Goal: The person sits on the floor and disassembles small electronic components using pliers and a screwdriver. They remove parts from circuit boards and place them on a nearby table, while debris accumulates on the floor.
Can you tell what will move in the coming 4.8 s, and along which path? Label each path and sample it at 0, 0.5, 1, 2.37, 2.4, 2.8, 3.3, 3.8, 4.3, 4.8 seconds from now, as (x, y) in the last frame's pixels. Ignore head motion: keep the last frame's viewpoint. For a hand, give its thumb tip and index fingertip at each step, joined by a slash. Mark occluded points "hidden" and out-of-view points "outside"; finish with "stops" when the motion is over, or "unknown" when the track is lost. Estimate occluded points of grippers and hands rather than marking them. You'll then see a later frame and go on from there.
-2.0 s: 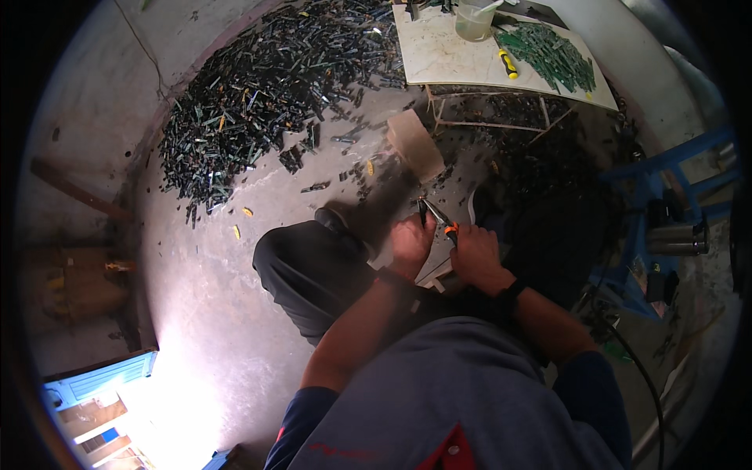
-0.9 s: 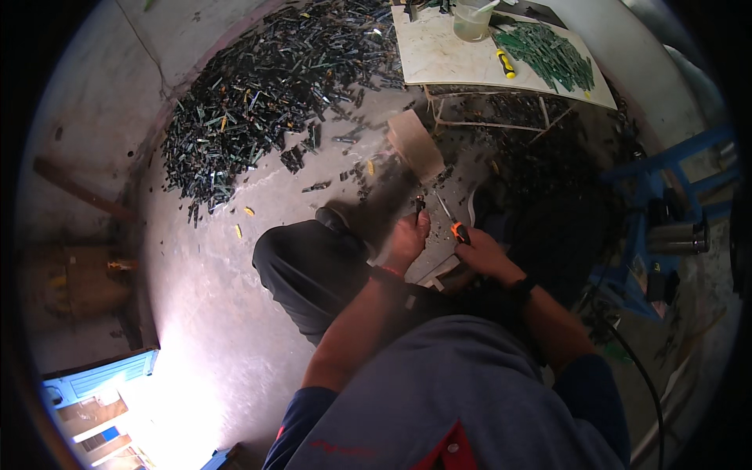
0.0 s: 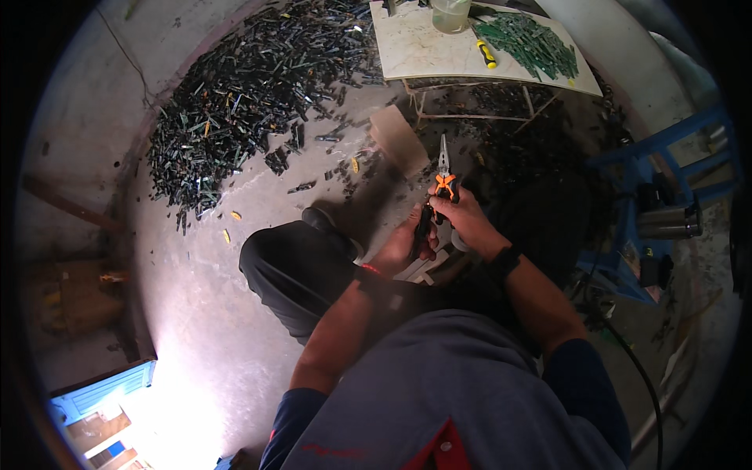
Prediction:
orange and black pliers: (445, 182) (440, 217) (430, 221) (430, 225) (430, 226) (438, 217) (432, 230) (421, 230) stops
black component with green circuit board: (422, 230) (399, 216) stops
left hand: (414, 204)/(433, 232) (387, 193)/(407, 217) (382, 192)/(406, 218) (389, 192)/(408, 222) (389, 192)/(408, 223) (393, 192)/(409, 218) (384, 190)/(405, 216) stops
right hand: (435, 200)/(432, 192) (439, 233)/(448, 223) (436, 237)/(442, 226) (429, 243)/(435, 236) (427, 244)/(433, 238) (438, 238)/(435, 246) (437, 245)/(419, 245) (433, 237)/(406, 236) (433, 236)/(408, 239) (437, 224)/(410, 232)

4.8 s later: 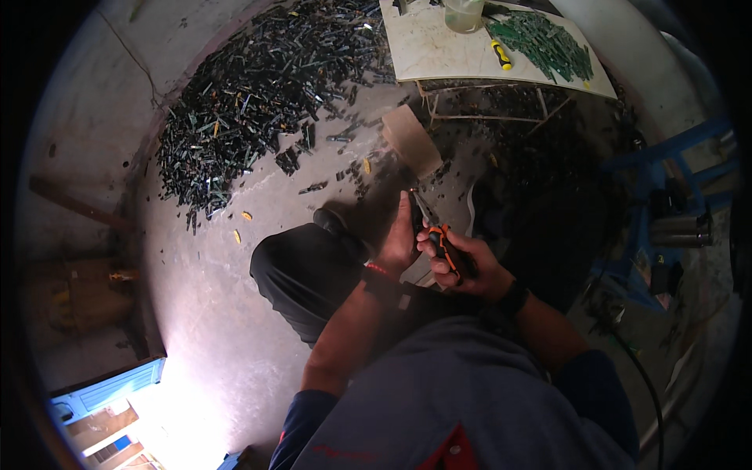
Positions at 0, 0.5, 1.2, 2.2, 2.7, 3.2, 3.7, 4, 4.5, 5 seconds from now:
orange and black pliers: (437, 233) (449, 235) (467, 213) (453, 168) (456, 160) (458, 57) (441, 45) (439, 42) (444, 49) (440, 43)
black component with green circuit board: (415, 217) (415, 227) (415, 219) (433, 226) (428, 223) (404, 188) (408, 143) (397, 146) (401, 145) (411, 128)
left hand: (399, 194)/(422, 222) (404, 203)/(423, 235) (404, 197)/(420, 231) (425, 199)/(442, 230) (418, 197)/(437, 226) (392, 159)/(413, 191) (393, 115)/(413, 154) (376, 122)/(400, 169) (383, 122)/(406, 159) (402, 103)/(421, 122)
right hand: (452, 231)/(424, 239) (459, 237)/(458, 260) (469, 225)/(475, 233) (441, 192)/(447, 190) (445, 176)/(449, 177) (460, 76)/(477, 55) (440, 64)/(458, 38) (437, 61)/(455, 37) (442, 63)/(459, 49) (416, 132)/(419, 92)

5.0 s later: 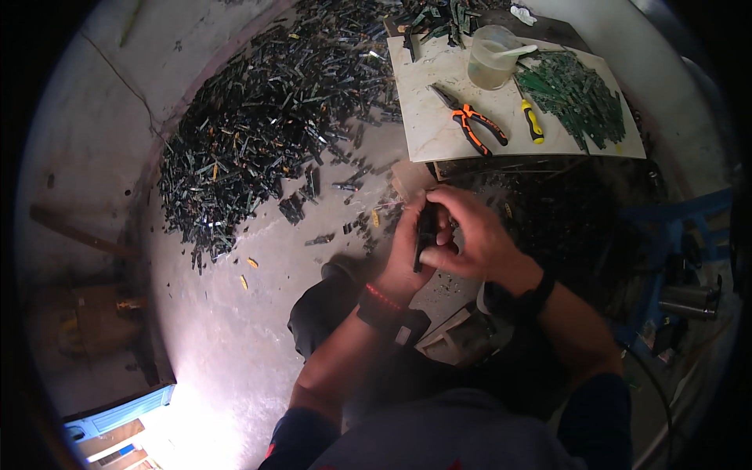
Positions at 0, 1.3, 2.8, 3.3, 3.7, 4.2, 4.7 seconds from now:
black component with green circuit board: (425, 233) (426, 211) (428, 209) (424, 215) (416, 205) (415, 212) (406, 226)
left hand: (415, 193)/(437, 220) (405, 221)/(424, 249) (403, 207)/(424, 246) (378, 200)/(419, 220) (370, 192)/(411, 210) (372, 192)/(416, 203) (381, 191)/(412, 215)
right hand: (431, 245)/(437, 193) (448, 179)/(434, 182) (445, 195)/(440, 188) (439, 202)/(445, 198) (442, 203)/(453, 205) (433, 216)/(445, 217) (419, 271)/(424, 256)

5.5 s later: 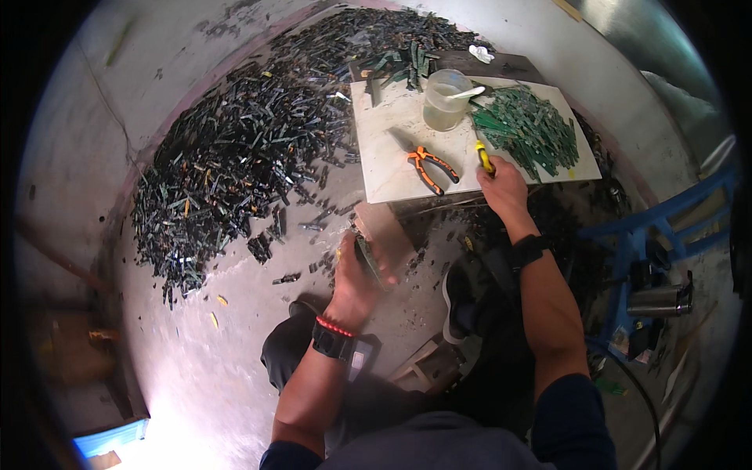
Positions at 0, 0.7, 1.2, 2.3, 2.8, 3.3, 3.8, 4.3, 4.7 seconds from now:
yellow and black screwdriver: (484, 157) (446, 269) (409, 272) (398, 286) (409, 285) (410, 286) (399, 284) (396, 279) (400, 273)
left hand: (345, 231)/(374, 252) (347, 229)/(374, 240) (342, 234)/(371, 245) (329, 233)/(359, 245) (339, 229)/(365, 244) (341, 227)/(367, 242) (332, 228)/(360, 240) (331, 225)/(363, 237) (337, 223)/(375, 239)
right hand: (483, 168)/(493, 167) (471, 264)/(467, 274) (432, 275)/(431, 269) (419, 293)/(415, 289) (429, 295)/(423, 279) (430, 297)/(425, 275) (418, 292)/(411, 289) (413, 287)/(404, 287) (412, 288)/(411, 261)

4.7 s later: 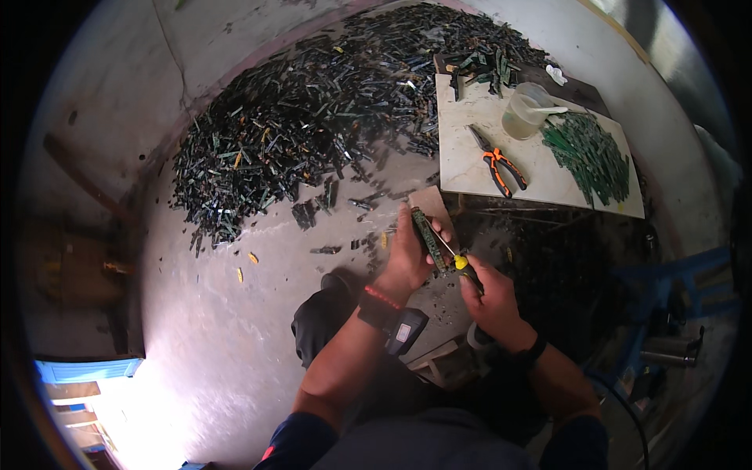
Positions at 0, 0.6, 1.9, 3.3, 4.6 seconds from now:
yellow and black screwdriver: (461, 262) (475, 258) (481, 258) (469, 258) (459, 264)
left hand: (402, 203)/(437, 226) (407, 208)/(433, 230) (415, 209)/(438, 244) (409, 204)/(432, 243) (410, 208)/(441, 233)
right hand: (464, 280)/(468, 254) (480, 273)/(480, 256) (489, 269)/(486, 251) (476, 270)/(476, 251) (467, 267)/(459, 257)

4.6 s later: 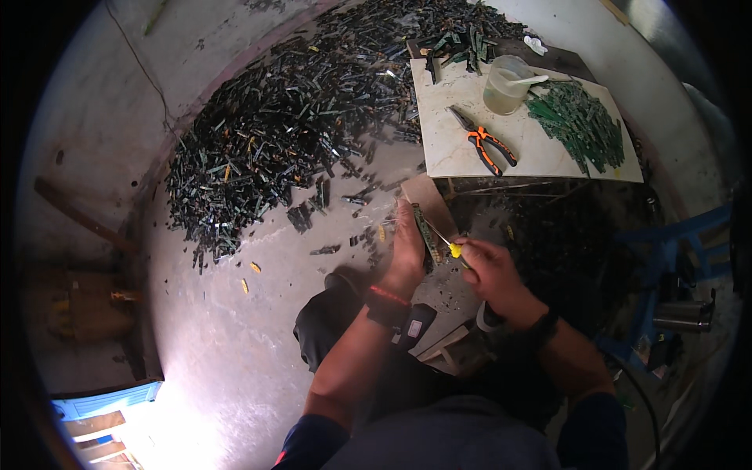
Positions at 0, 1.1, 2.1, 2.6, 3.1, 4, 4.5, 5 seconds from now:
yellow and black screwdriver: (455, 250) (447, 252) (443, 259) (445, 250) (451, 247) (441, 260) (440, 259) (444, 247)
right hand: (463, 252)/(454, 242) (454, 252)/(440, 253) (443, 267)/(441, 267) (452, 249)/(440, 253) (449, 250)/(451, 239) (448, 257)/(437, 262) (446, 258)/(434, 262) (448, 247)/(442, 249)

